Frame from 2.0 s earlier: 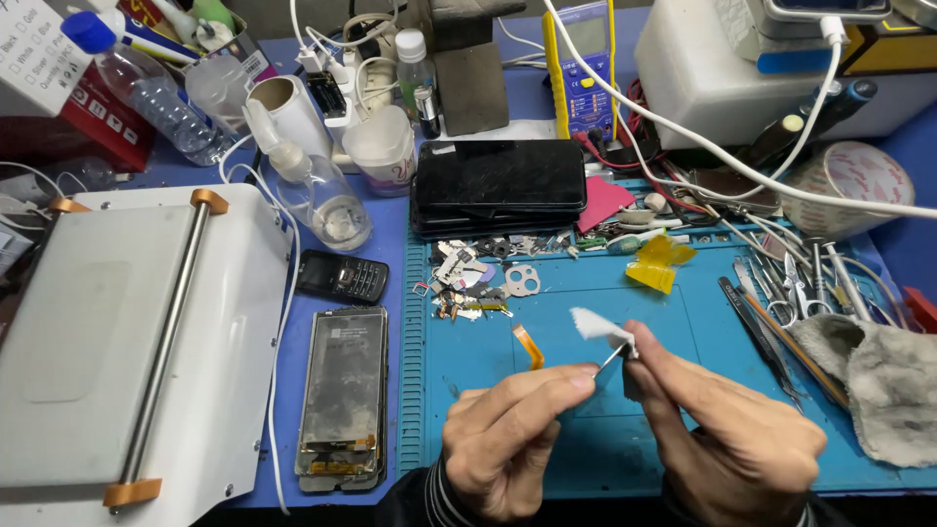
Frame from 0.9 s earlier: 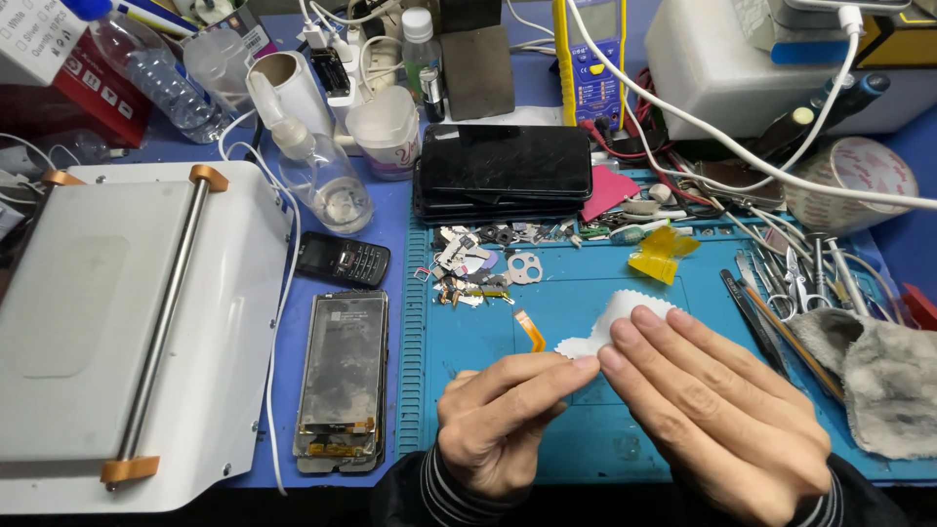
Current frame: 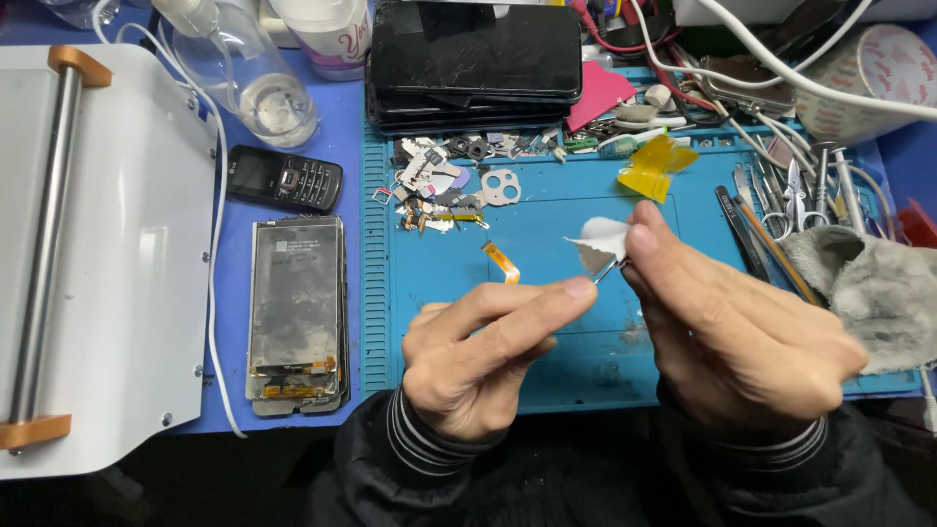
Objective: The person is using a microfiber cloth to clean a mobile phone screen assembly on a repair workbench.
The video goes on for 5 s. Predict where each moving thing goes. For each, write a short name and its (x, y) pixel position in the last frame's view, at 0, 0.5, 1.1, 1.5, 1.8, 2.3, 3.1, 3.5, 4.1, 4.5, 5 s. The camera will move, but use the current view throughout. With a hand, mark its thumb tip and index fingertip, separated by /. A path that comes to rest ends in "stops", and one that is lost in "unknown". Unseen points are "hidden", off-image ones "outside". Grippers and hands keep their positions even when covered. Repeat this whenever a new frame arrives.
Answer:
phone screen assembly with orange flex cable: (580, 293) (578, 273) (585, 298) (592, 303) (624, 292) (659, 290) (649, 303) (660, 303) (644, 309) (645, 310) (608, 317)
small white microfiber cloth: (602, 244) (616, 226) (607, 247) (578, 289) (637, 267) (765, 222) (724, 247) (659, 283) (711, 255) (724, 249) (692, 244)
left hand: (558, 329)/(580, 299) (513, 295)/(548, 215) (548, 315)/(621, 252) (571, 337)/(629, 277) (587, 346)/(627, 279) (563, 338)/(563, 297) (569, 340)/(589, 323) (573, 341)/(597, 321) (572, 354)/(597, 327) (574, 352)/(577, 336) (541, 340)/(548, 323)
right hand: (629, 257)/(643, 234) (653, 233)/(664, 207) (617, 307)/(614, 272) (578, 389)/(560, 337) (629, 386)/(600, 316) (792, 247)/(805, 226) (739, 287)/(751, 257) (672, 340)/(674, 294) (723, 296)/(732, 261) (737, 297)/(736, 261) (705, 295)/(708, 264)

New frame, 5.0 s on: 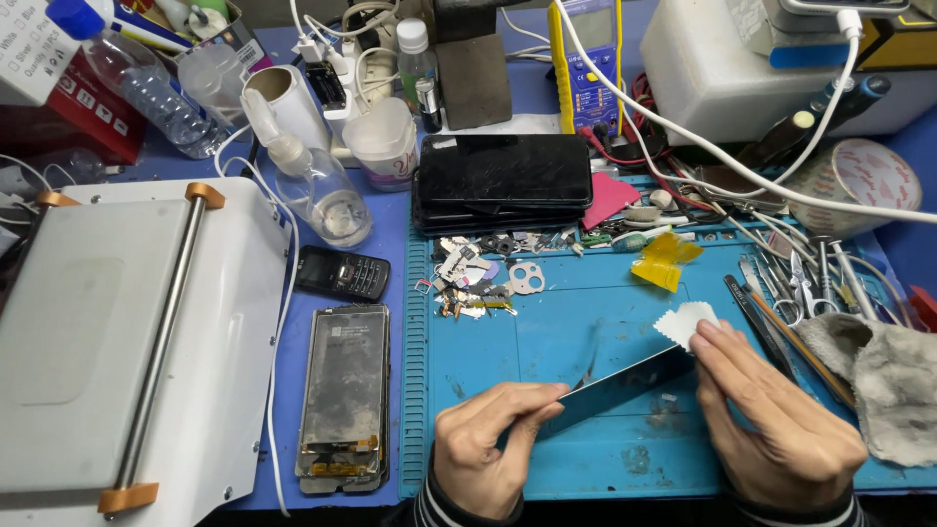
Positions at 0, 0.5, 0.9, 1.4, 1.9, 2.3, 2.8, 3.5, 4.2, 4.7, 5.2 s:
phone screen assembly with orange flex cable: (615, 389) (598, 380) (601, 365) (603, 364) (609, 358) (604, 362) (609, 358) (611, 361) (614, 357) (603, 364) (613, 357)
small white microfiber cloth: (685, 324) (666, 322) (668, 312) (668, 309) (566, 368) (645, 322) (548, 388) (541, 394) (555, 390) (662, 306) (584, 364)
left hand: (556, 411)/(561, 394) (530, 411)/(536, 396) (537, 404)/(550, 384) (535, 405)/(555, 384) (533, 402)/(543, 387) (539, 408)/(556, 381) (530, 419)/(544, 391) (515, 423)/(542, 393) (518, 424)/(542, 397) (537, 421)/(556, 397) (542, 426)/(555, 391)
right hand: (703, 369)/(700, 341) (682, 366)/(682, 340) (689, 356)/(681, 325) (702, 355)/(688, 317) (591, 419)/(569, 381) (663, 366)/(649, 325) (564, 437)/(552, 400) (561, 437)/(541, 408) (565, 439)/(551, 408) (683, 343)/(668, 311) (599, 414)/(585, 381)

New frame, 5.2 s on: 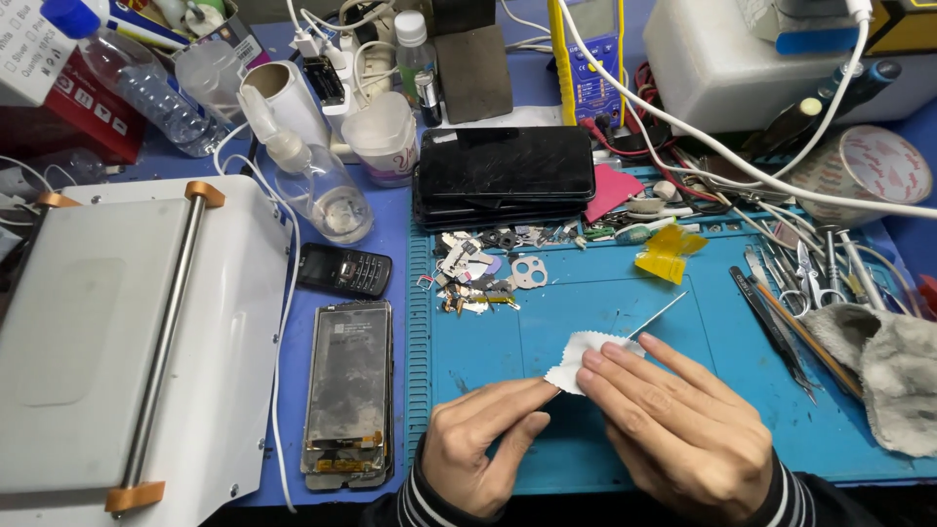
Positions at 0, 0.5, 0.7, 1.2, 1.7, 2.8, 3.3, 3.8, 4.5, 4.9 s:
phone screen assembly with orange flex cable: (615, 351) (609, 361) (610, 365) (614, 361) (616, 359) (600, 369) (528, 358) (515, 383) stops
small white microfiber cloth: (586, 359) (667, 296) (667, 300) (672, 306) (692, 314) (677, 327) (605, 368) (578, 399) (579, 344) (566, 339)
left hand: (544, 422)/(557, 386) (539, 425)/(562, 391) (547, 422)/(561, 394) (551, 418)/(551, 381) (573, 411)/(529, 338) (599, 403)/(552, 341) (540, 388)/(445, 294) (491, 374)/(453, 317) (480, 368)/(460, 335) (484, 370)/(461, 336)
right hand: (601, 409)/(587, 376) (695, 340)/(677, 298) (699, 340)/(686, 298) (712, 353)/(691, 306) (727, 344)/(720, 311) (709, 356)/(706, 323) (636, 413)/(626, 381) (592, 454)/(581, 413) (543, 472)/(567, 349) (533, 460)/(557, 340)

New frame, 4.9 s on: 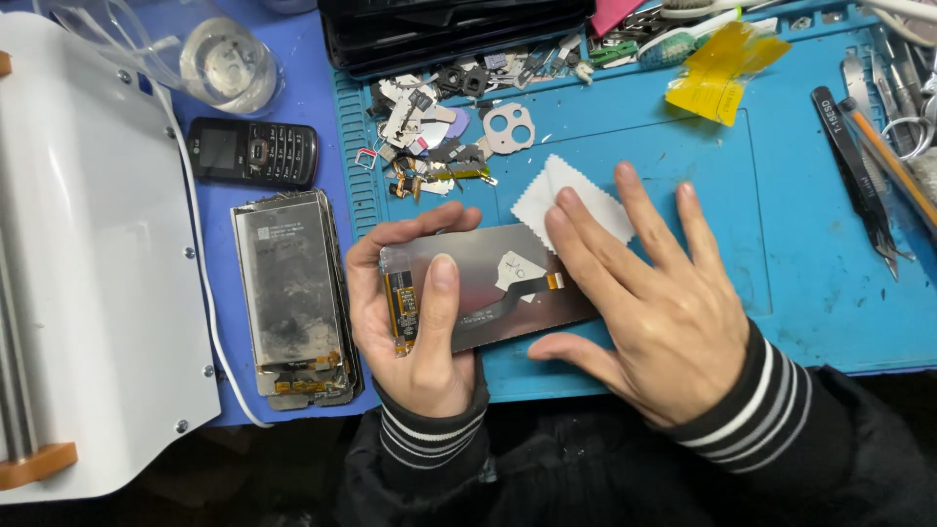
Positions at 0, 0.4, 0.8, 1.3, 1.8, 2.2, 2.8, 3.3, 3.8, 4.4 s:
phone screen assembly with orange flex cable: (490, 288) (489, 295) (493, 292) (500, 294) (506, 293) (507, 296) (513, 301) (508, 304) (510, 307) (492, 304)
small white microfiber cloth: (568, 208) (553, 222) (574, 213) (611, 222) (659, 240) (671, 255) (670, 250) (708, 193) (702, 217) (617, 265)
left hand: (452, 270)/(415, 227) (456, 274)/(419, 231) (456, 274)/(419, 231) (461, 279)/(424, 235) (465, 275)/(431, 234) (469, 274)/(437, 236) (464, 281)/(436, 236) (459, 280)/(430, 234) (459, 284)/(431, 238) (447, 283)/(412, 235)
right hand: (528, 357)/(555, 212) (523, 365)/(536, 230) (543, 341)/(556, 223) (593, 327)/(596, 231) (714, 255)/(720, 232) (761, 224)/(719, 213) (713, 252)/(709, 213) (796, 207)/(764, 183) (722, 253)/(758, 140) (665, 310)/(636, 269)

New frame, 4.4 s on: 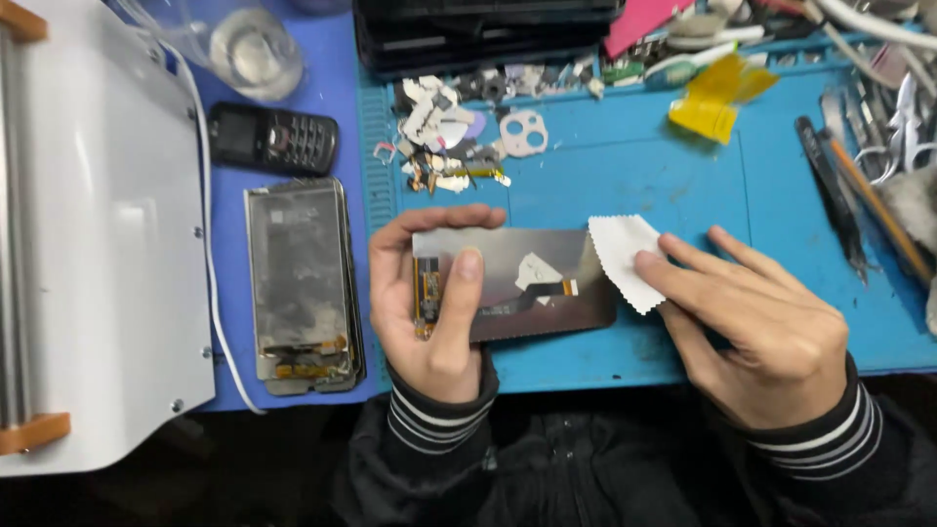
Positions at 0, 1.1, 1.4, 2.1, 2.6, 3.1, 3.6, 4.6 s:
phone screen assembly with orange flex cable: (514, 284) (516, 291) (518, 289) (523, 288) (524, 290) (523, 291) (529, 289) (542, 291)
small white microfiber cloth: (627, 259) (578, 288) (570, 309) (717, 268) (736, 273) (738, 304) (698, 259) (624, 288)
left hand: (473, 262)/(443, 216) (490, 269)/(451, 228) (485, 266)/(453, 228) (495, 267)/(456, 226) (494, 272)/(455, 231) (495, 276)/(456, 235) (494, 272)/(460, 216) (558, 314)/(526, 210)
right hand: (668, 304)/(645, 263) (580, 360)/(567, 311) (578, 383)/(564, 327) (753, 283)/(788, 251) (801, 267)/(761, 239) (741, 290)/(761, 271) (716, 280)/(730, 248) (648, 314)/(645, 287)

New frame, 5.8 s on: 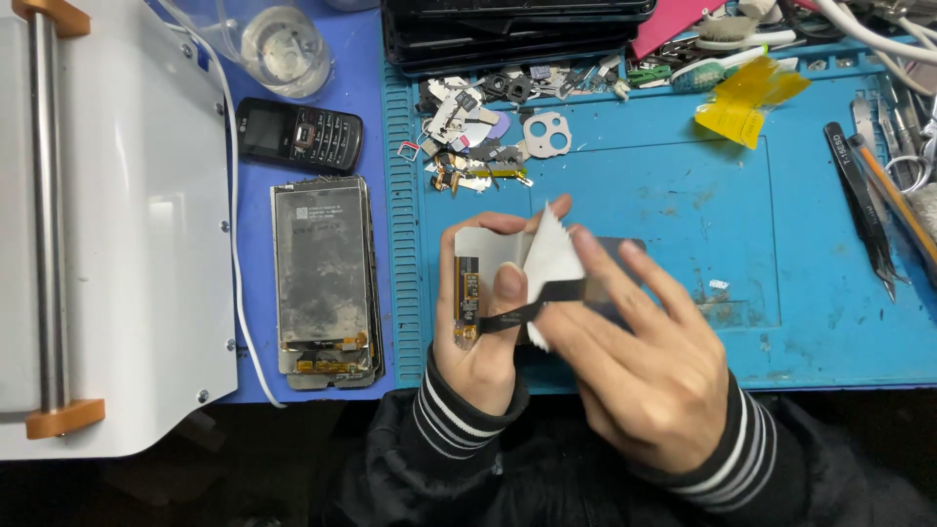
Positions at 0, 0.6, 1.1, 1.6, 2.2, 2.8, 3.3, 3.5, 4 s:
phone screen assembly with orange flex cable: (550, 285) (549, 285) (550, 285) (556, 299) (566, 304) (567, 302) (564, 298) (561, 303) (556, 299)
small white microfiber cloth: (552, 268) (610, 341) (640, 298) (582, 275) (630, 214) (639, 225) (626, 206) (543, 275) (530, 306)
left hand: (521, 270)/(521, 231) (509, 282)/(519, 218) (501, 287)/(523, 217) (488, 288)/(520, 223) (495, 296)/(532, 229) (491, 294)/(529, 222) (493, 290)/(531, 223) (488, 288)/(525, 224) (478, 285)/(516, 222)
right hand: (564, 345)/(543, 316) (637, 363)/(615, 327) (676, 281)/(685, 230) (619, 293)/(637, 269) (717, 214)/(696, 185) (715, 263)/(691, 238) (661, 273)/(659, 237) (574, 342)/(552, 322) (515, 391)/(511, 320)

